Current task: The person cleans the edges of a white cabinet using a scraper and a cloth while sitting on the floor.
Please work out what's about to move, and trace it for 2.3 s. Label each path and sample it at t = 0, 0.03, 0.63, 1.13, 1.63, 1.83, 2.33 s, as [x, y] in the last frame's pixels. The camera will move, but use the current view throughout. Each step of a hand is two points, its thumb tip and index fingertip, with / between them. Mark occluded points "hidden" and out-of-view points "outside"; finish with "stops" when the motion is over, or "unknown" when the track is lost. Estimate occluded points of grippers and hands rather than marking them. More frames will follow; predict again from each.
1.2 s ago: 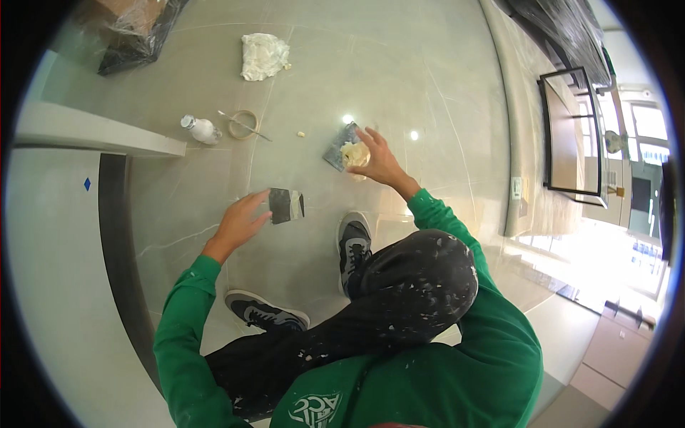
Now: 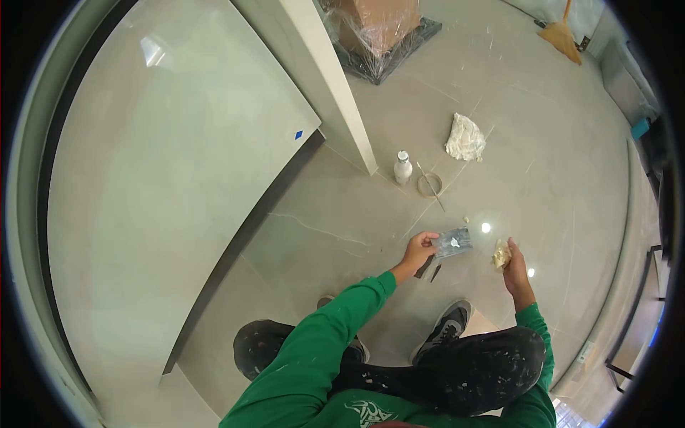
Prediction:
crumpled wad of yellowish masking tape: [501, 257] [502, 253] [456, 242] [412, 230] [413, 231] [415, 231] [426, 236]
left hand: [439, 248]/[439, 238] [440, 248]/[440, 238] [450, 224]/[460, 230] [407, 217]/[411, 215] [411, 220]/[412, 219] [413, 222]/[423, 221] [424, 226]/[435, 228]
right hand: [506, 240]/[496, 243] [512, 238]/[499, 241] [457, 249]/[460, 233] [476, 239]/[482, 227] [466, 217]/[467, 212] [466, 215]/[465, 209] [433, 251]/[433, 237]

